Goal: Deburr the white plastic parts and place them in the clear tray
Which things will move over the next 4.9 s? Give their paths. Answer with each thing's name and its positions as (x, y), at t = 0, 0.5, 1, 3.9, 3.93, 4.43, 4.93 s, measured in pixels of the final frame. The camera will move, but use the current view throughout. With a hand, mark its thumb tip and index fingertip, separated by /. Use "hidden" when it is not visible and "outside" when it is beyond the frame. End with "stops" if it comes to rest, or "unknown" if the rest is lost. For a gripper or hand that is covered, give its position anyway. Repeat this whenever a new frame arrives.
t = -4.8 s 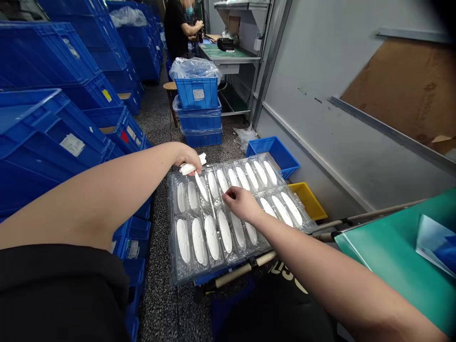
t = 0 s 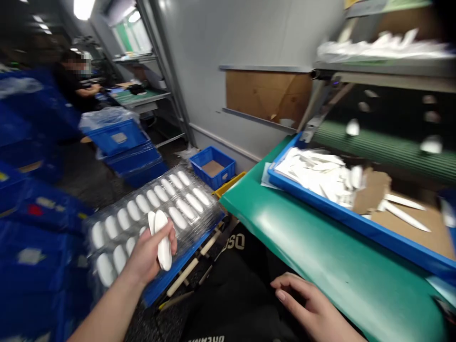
bunch of white plastic parts: (162, 237) (271, 180) (70, 320) outside outside (176, 302) (166, 321)
white oval plastic part: hidden hidden hidden (211, 291) (209, 290) (184, 303) (180, 312)
left hand: (176, 220)/(171, 226) (288, 179)/(279, 181) (173, 263)/(148, 251) outside outside (187, 290)/(192, 293) (184, 277)/(192, 304)
right hand: (278, 291)/(273, 289) (342, 268)/(335, 266) (328, 273)/(324, 266) (204, 297)/(206, 298) (202, 299)/(204, 300) outside/(175, 320) (198, 331)/(178, 327)

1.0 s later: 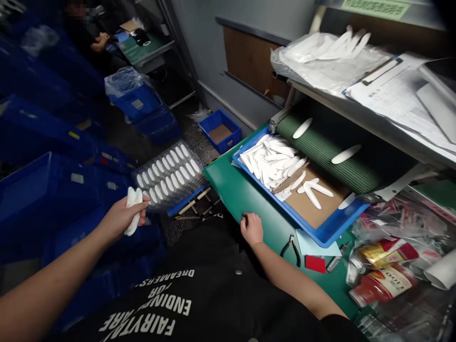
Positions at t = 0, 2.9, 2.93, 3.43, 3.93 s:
bunch of white plastic parts: (133, 209) (161, 236) (163, 234) (178, 218) (170, 222)
white oval plastic part: hidden (205, 219) (203, 218) (181, 219) (175, 220)
left hand: (153, 203)/(149, 199) (168, 234)/(167, 235) (170, 233)/(169, 233) (183, 214)/(187, 216) (177, 208)/(182, 219)
right hand: (241, 217)/(243, 215) (200, 220)/(202, 221) (199, 221)/(200, 221) (178, 230)/(176, 223) (180, 225)/(172, 223)

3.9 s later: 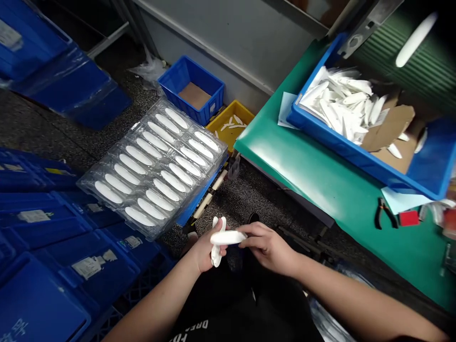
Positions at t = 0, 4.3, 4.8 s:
bunch of white plastic parts: (217, 243) (314, 162) (295, 170)
left hand: (221, 217)/(228, 229) (327, 173)/(318, 159) (309, 173)/(297, 166)

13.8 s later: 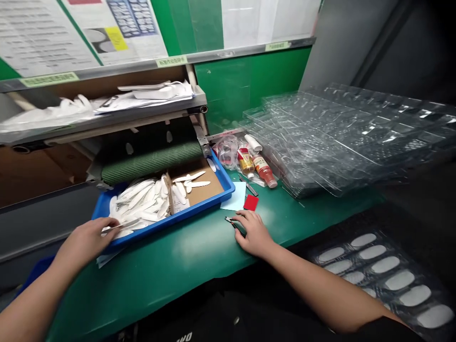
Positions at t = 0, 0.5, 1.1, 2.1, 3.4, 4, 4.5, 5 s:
red square scraper: (251, 202) (251, 203) (231, 212) (189, 234) (199, 214) (187, 224) (185, 223) (192, 208)
small bunch of white plastic shells: (110, 229) (132, 231) (173, 250) (161, 235) (169, 244) (129, 216) (135, 214) (155, 219)
left hand: (118, 226)/(115, 228) (140, 232)/(131, 220) (189, 254)/(191, 246) (163, 235)/(168, 245) (165, 243)/(175, 236) (134, 215)/(143, 214) (137, 217)/(143, 215) (161, 218)/(160, 209)
right hand: (238, 230)/(233, 220) (251, 211)/(251, 197) (236, 209)/(216, 221) (164, 221)/(161, 219) (181, 214)/(178, 209) (173, 221)/(171, 215) (175, 221)/(168, 216) (181, 203)/(178, 199)

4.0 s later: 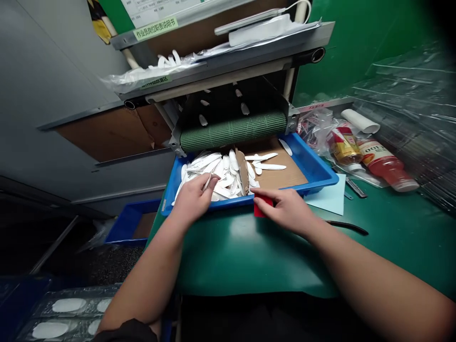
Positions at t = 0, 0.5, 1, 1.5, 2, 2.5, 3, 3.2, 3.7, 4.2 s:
red square scraper: (262, 206) (263, 206) (279, 189) (275, 212) (277, 220) (272, 200) (262, 208) (261, 209) (260, 204) (273, 204)
small bunch of white plastic shells: (209, 181) (211, 181) (241, 191) (245, 216) (249, 223) (235, 209) (229, 186) (227, 188) (206, 195) (230, 206)
white oval plastic shell: hidden hidden hidden hidden hidden hidden hidden hidden (243, 186) (243, 211)
left hand: (216, 181)/(219, 182) (213, 184)/(216, 184) (250, 190)/(244, 180) (252, 218)/(259, 217) (254, 223)/(258, 226) (235, 209)/(243, 198) (227, 192)/(230, 195) (233, 191)/(230, 195) (229, 193)/(223, 183) (250, 208)/(248, 210)
right hand: (258, 199)/(251, 191) (258, 199)/(248, 192) (276, 177)/(264, 172) (262, 192)/(255, 192) (262, 200)/(256, 197) (269, 190)/(261, 185) (258, 199)/(249, 196) (256, 200)/(247, 198) (253, 190)/(249, 198) (263, 192)/(257, 198)

